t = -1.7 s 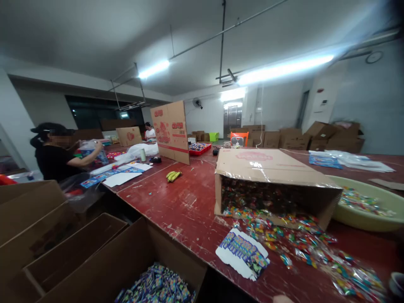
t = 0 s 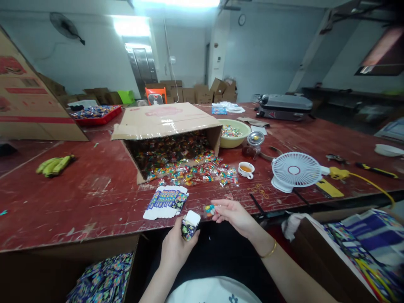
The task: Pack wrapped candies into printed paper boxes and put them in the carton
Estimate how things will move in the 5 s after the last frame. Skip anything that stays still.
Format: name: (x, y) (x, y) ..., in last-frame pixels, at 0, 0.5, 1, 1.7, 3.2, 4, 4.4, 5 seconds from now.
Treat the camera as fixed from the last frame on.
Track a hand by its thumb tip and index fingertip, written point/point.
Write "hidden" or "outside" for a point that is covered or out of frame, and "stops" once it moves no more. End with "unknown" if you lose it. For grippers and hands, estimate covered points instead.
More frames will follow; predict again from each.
printed paper candy box: (189, 226) (185, 225) (185, 227) (185, 227) (191, 237) (193, 235) (199, 229) (208, 232)
clear packet of colourful candy: (209, 210) (209, 205) (221, 214) hidden hidden hidden hidden hidden
clear packet of colourful candy: hidden hidden hidden hidden hidden hidden (241, 210) (213, 221)
left hand: (196, 231)/(187, 218) (197, 227)/(188, 215) (195, 229)/(186, 217) (196, 228)/(188, 217) (201, 239)/(195, 228) (202, 237)/(194, 226) (210, 234)/(201, 221) (212, 237)/(206, 220)
right hand: (214, 208)/(211, 203) (216, 204)/(212, 201) (220, 202)/(220, 200) (208, 186)/(210, 177) (206, 187)/(205, 178) (231, 198)/(233, 185) (243, 208)/(243, 203) (215, 214)/(217, 220)

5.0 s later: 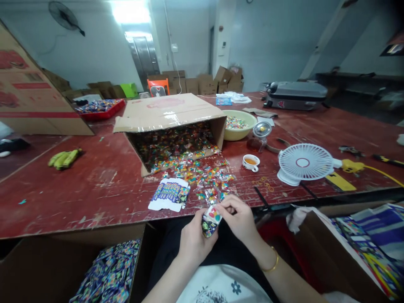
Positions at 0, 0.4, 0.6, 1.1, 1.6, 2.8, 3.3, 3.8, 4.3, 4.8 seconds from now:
printed paper candy box: (210, 223) (203, 226) (206, 228) (205, 225) (172, 231) hidden hidden hidden hidden hidden
printed paper candy box: hidden hidden hidden hidden hidden (210, 236) (207, 239) (203, 237) (185, 234) (185, 223)
left hand: (214, 228)/(208, 211) (210, 230)/(202, 216) (210, 232)/(203, 217) (206, 231)/(199, 212) (174, 233)/(170, 224) (216, 251)/(211, 242) (218, 256)/(202, 221) (213, 254)/(201, 221) (188, 219)/(192, 223) (191, 226)/(184, 215)
right hand: (217, 206)/(219, 212) (209, 216)/(205, 221) (207, 217)/(204, 218) (209, 214)/(206, 216) (196, 215)/(191, 215) unknown

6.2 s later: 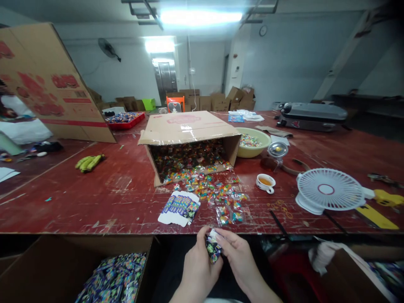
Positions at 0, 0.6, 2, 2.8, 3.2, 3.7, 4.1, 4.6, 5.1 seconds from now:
printed paper candy box: hidden hidden hidden (214, 251) (208, 254) (192, 245) (206, 239) (216, 243) (215, 247)
clear packet of colourful candy: hidden hidden hidden hidden (224, 216) (224, 216) (231, 228) hidden hidden
left hand: (215, 255)/(208, 229) (144, 253)/(127, 237) unknown
right hand: (216, 237)/(212, 230) (194, 219)/(197, 209) unknown

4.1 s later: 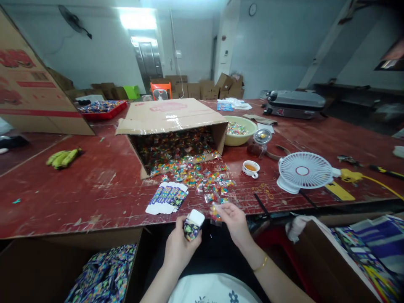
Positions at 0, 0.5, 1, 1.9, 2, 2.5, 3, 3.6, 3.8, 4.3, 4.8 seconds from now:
printed paper candy box: (193, 226) (202, 229) (202, 232) hidden hidden hidden hidden hidden hidden hidden hidden
printed paper candy box: hidden hidden hidden (178, 202) (182, 203) (196, 236) (200, 238) (200, 233) (200, 232) (201, 228) (200, 225)
left hand: (199, 231)/(191, 221) (206, 235)/(199, 218) (205, 238)/(198, 219) (169, 223)/(156, 204) (181, 218)/(174, 198) (206, 242)/(203, 246) (205, 245)/(196, 224) (202, 241)/(199, 220) (200, 240)/(198, 216) (206, 236)/(197, 218) (205, 234)/(197, 210)
right hand: (217, 210)/(214, 209) (209, 222)/(205, 223) (204, 225)/(201, 219) (179, 199)/(183, 199) (183, 203)/(187, 205) (205, 227)/(206, 234) (204, 227)/(198, 228) (204, 227)/(201, 223) (205, 223)/(203, 223) (205, 216)/(205, 218) (208, 223)/(205, 215)

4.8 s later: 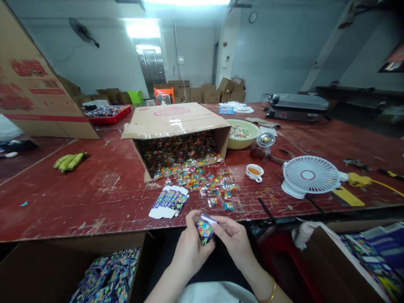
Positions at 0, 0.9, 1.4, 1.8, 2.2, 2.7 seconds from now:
printed paper candy box: (205, 229) (185, 240) (195, 233) (197, 228) (200, 228) (204, 233)
left hand: (209, 238)/(201, 214) (188, 226)/(192, 228) (207, 238)/(196, 225) (203, 236)/(195, 224) (205, 235)/(196, 215) (208, 240)/(199, 218)
right hand: (212, 227)/(209, 219) (202, 232)/(197, 232) (211, 208)/(208, 200) (205, 193)/(208, 197) (207, 217)/(203, 218) (208, 223)/(203, 218)

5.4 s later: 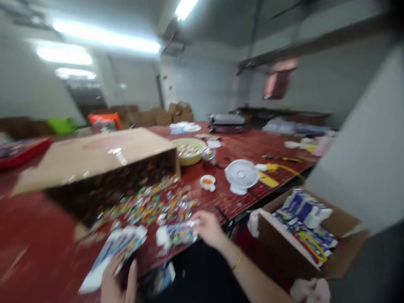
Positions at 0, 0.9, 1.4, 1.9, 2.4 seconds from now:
printed paper candy box: (179, 233) (176, 301) (178, 293) (176, 293) (162, 291)
left hand: (123, 277)/(115, 266) outside (184, 302)/(177, 277) outside/(167, 264) (157, 268)/(165, 266)
right hand: (195, 229)/(192, 225) (183, 285)/(180, 292) (177, 269)/(172, 267) (176, 275)/(173, 276) (181, 283)/(172, 272)

